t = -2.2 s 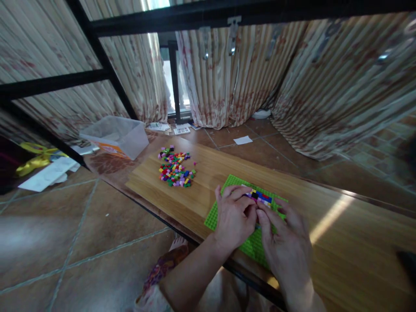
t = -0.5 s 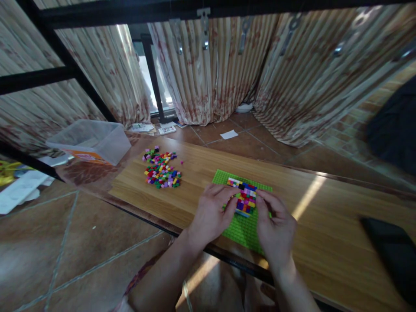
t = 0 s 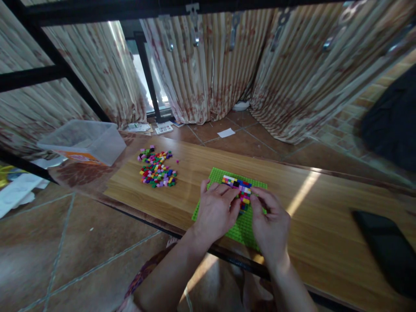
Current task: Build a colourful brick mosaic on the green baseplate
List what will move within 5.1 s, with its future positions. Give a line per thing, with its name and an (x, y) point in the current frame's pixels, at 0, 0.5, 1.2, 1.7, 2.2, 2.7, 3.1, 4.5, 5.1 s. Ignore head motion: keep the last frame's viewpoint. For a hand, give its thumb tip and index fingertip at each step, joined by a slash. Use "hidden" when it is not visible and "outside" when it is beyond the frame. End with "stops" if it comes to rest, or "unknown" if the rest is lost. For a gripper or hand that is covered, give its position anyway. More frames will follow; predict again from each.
small blue brick: hidden hidden hidden hidden hidden hidden (214, 184) (234, 193) (234, 194)
left hand: (239, 199)/(242, 195) (237, 200)/(242, 190) (221, 191)/(228, 184) (171, 179)/(174, 172) (169, 176)/(171, 173) (172, 175)/(174, 173) (211, 184)/(218, 179) (233, 198)/(238, 189) (230, 201)/(237, 188)
right hand: (254, 196)/(250, 190) (253, 197)/(247, 190) (248, 203)/(237, 197) (250, 202)/(244, 195) (250, 200)/(246, 194) (254, 199)/(249, 193) (256, 197)/(249, 192) (255, 199)/(246, 193) (253, 199)/(245, 193)

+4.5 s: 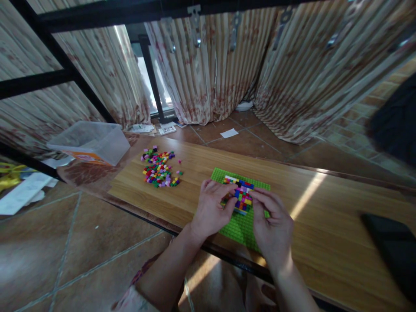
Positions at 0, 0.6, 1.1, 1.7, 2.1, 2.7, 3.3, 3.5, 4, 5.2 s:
left hand: (235, 199)/(240, 189) (232, 201)/(239, 188) (232, 202)/(238, 188) (233, 203)/(242, 191) (232, 201)/(240, 188) (231, 201)/(237, 183) (224, 198)/(228, 179) (195, 181)/(196, 168) (173, 180)/(177, 174) (195, 179)/(195, 181)
right hand: (257, 200)/(248, 194) (255, 199)/(247, 193) (249, 200)/(245, 192) (240, 200)/(238, 195) (241, 200)/(238, 197) (242, 202)/(236, 194) (242, 205)/(237, 195) (247, 205)/(242, 192) (250, 200)/(248, 193) (253, 200)/(251, 194)

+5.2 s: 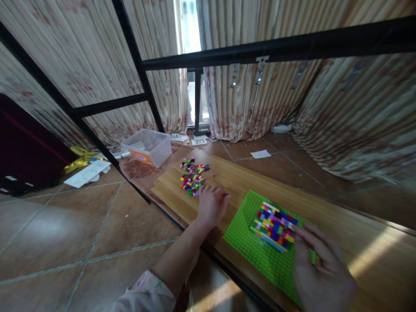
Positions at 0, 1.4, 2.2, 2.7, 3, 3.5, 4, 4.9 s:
small pink brick: (227, 197) (249, 211) (252, 214) (251, 211) (255, 209) (277, 213) hidden hidden
left hand: (229, 196)/(229, 198) (253, 212)/(257, 213) (255, 215)/(257, 213) (255, 212)/(258, 206) (256, 210)/(263, 207) (273, 220)/(285, 215) (274, 220)/(284, 205) (274, 214)/(266, 197)
right hand: (299, 236)/(294, 228) (294, 226)/(290, 220) (277, 222)/(273, 218) (264, 216)/(268, 219) (270, 215)/(271, 216) unknown

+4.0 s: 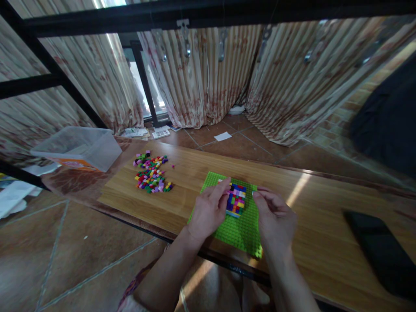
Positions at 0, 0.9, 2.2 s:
left hand: (227, 196)/(232, 180) (229, 190)/(221, 176) (225, 197)/(224, 182)
right hand: (255, 194)/(254, 194) (253, 198)/(248, 192) (233, 200)/(229, 197)

